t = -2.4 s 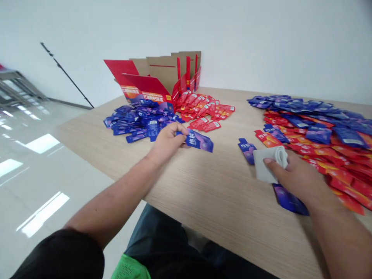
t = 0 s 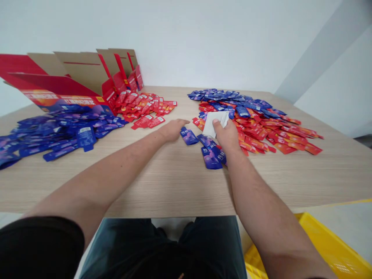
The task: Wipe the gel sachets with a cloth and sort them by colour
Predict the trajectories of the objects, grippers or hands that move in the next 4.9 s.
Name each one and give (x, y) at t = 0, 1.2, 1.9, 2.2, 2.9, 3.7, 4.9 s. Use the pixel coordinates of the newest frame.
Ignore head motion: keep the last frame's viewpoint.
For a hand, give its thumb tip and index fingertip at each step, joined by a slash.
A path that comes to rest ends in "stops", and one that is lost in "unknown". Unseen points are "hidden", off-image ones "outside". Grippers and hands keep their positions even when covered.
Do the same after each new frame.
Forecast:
folded white cloth: (215, 123) (209, 127) (179, 148) (182, 149) (186, 146) (181, 150) (186, 148)
blue gel sachet: (189, 136) (186, 140) (171, 155) (172, 155) (174, 152) (171, 155) (174, 152)
left hand: (179, 132)/(189, 123) (175, 141)/(175, 140) (173, 153)/(170, 153) (173, 152)/(170, 151) (172, 151)/(168, 153) stops
right hand: (215, 120)/(216, 119) (208, 123)/(210, 122) (180, 145)/(186, 142) (182, 145)/(188, 141) (185, 144)/(189, 142) (182, 147)/(187, 145) (186, 146)/(191, 144)

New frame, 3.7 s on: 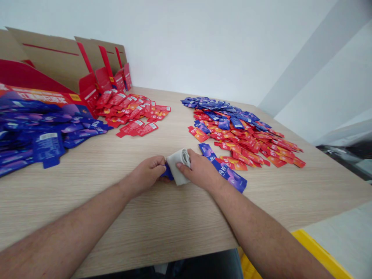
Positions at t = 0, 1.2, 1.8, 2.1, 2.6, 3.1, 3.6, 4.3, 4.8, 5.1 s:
folded white cloth: (179, 166) (185, 163) (182, 163) (190, 158) (187, 162) (189, 161) (198, 153) (198, 151) (195, 153) (181, 165)
blue gel sachet: (168, 171) (171, 169) (170, 169) (174, 168) (172, 169) (172, 168) (177, 164) (174, 158) (175, 159) (171, 170)
left hand: (169, 170)/(164, 172) (169, 169)/(162, 170) (169, 169)/(162, 169) (169, 168)/(163, 169) (168, 168)/(161, 169) (169, 168)/(162, 168) (167, 164)/(163, 165) (160, 158)/(163, 157) (165, 161)/(165, 160) (169, 172)/(167, 165)
right hand: (181, 162)/(186, 159) (185, 161)/(190, 158) (184, 159)/(189, 156) (187, 157)/(191, 154) (185, 160)/(190, 157) (189, 158)/(193, 156) (196, 151)/(200, 148) (196, 149)/(198, 144) (193, 151)/(195, 148) (181, 162)/(184, 159)

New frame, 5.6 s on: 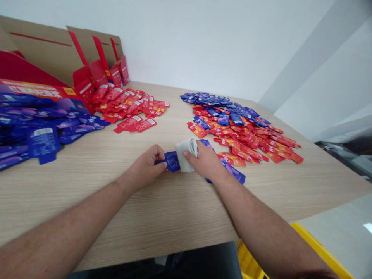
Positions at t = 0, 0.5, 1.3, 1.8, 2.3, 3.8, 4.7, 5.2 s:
folded white cloth: (187, 155) (181, 160) (192, 154) (198, 148) (195, 152) (203, 140) (227, 125) (228, 126)
blue gel sachet: (172, 161) (169, 165) (175, 161) (100, 166) outside outside outside outside
blue gel sachet: (206, 145) (206, 145) (206, 145) (206, 145) (206, 145) (206, 145) (206, 145) (194, 150)
left hand: (166, 165)/(162, 160) (165, 167)/(163, 163) (164, 167)/(163, 161) (87, 169)/(77, 160) outside outside (204, 142)/(195, 132) unknown
right hand: (182, 154)/(187, 152) (183, 157)/(187, 153) (189, 153)/(194, 150) (196, 146)/(201, 145) (192, 150)/(197, 149) (202, 140)/(204, 134) (228, 123)/(227, 121) (229, 123)/(228, 120)

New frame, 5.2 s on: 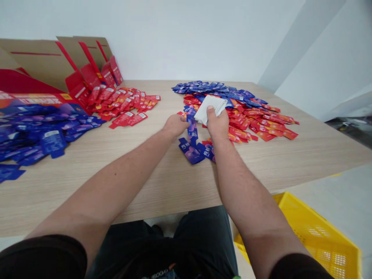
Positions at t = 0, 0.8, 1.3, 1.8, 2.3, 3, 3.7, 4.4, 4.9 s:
folded white cloth: (210, 109) (167, 142) (174, 136) (163, 145) (176, 140) (172, 142) (169, 147) (167, 147) (188, 126)
blue gel sachet: (182, 140) (154, 149) (154, 145) (151, 154) (158, 148) (157, 151) (155, 154) (154, 155) (159, 138)
right hand: (210, 106)/(211, 104) (162, 139)/(163, 138) (170, 131)/(172, 131) (162, 143)/(167, 141) (170, 140)/(176, 138) (172, 141)/(177, 138) (169, 142)/(174, 139) (165, 144)/(171, 140) (184, 125)/(188, 121)

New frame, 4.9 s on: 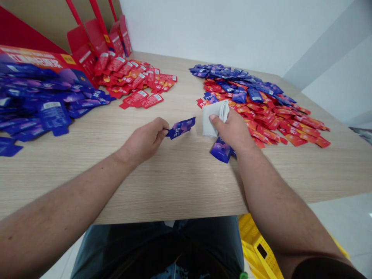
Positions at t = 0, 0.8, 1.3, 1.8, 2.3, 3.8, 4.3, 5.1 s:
folded white cloth: (214, 118) (186, 136) (198, 132) (190, 137) (206, 131) (206, 133) (213, 123) (247, 101)
blue gel sachet: (181, 128) (176, 141) (182, 139) (178, 149) (188, 145) outside (8, 136) (8, 136)
left hand: (166, 136)/(167, 132) (175, 143)/(172, 138) (174, 145)/(171, 137) (173, 152)/(173, 144) (172, 150)/(172, 145) outside outside (233, 154)/(231, 131)
right hand: (213, 116)/(215, 111) (187, 134)/(191, 130) (190, 132)/(195, 128) (191, 133)/(194, 129) (202, 132)/(206, 128) (202, 131)/(207, 130) (210, 122)/(213, 119) (251, 98)/(248, 96)

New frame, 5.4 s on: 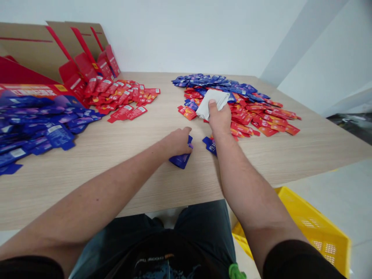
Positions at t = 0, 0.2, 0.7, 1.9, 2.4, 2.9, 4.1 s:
folded white cloth: (212, 104) (206, 106) (186, 119) (177, 132) (178, 135) (188, 129) (171, 136)
blue gel sachet: (182, 155) (165, 154) (159, 143) (161, 141) (160, 140) (165, 138) (158, 143)
left hand: (191, 150)/(190, 129) (176, 143)/(174, 139) (149, 133)/(147, 133) (159, 142)/(155, 139) (156, 141)/(151, 137) (156, 140)/(150, 137) (159, 145)/(156, 141)
right hand: (212, 101)/(212, 98) (205, 103)/(206, 99) (181, 117)/(184, 113) (172, 131)/(177, 127) (178, 133)/(181, 130) (183, 131)/(186, 127) (169, 135)/(173, 130)

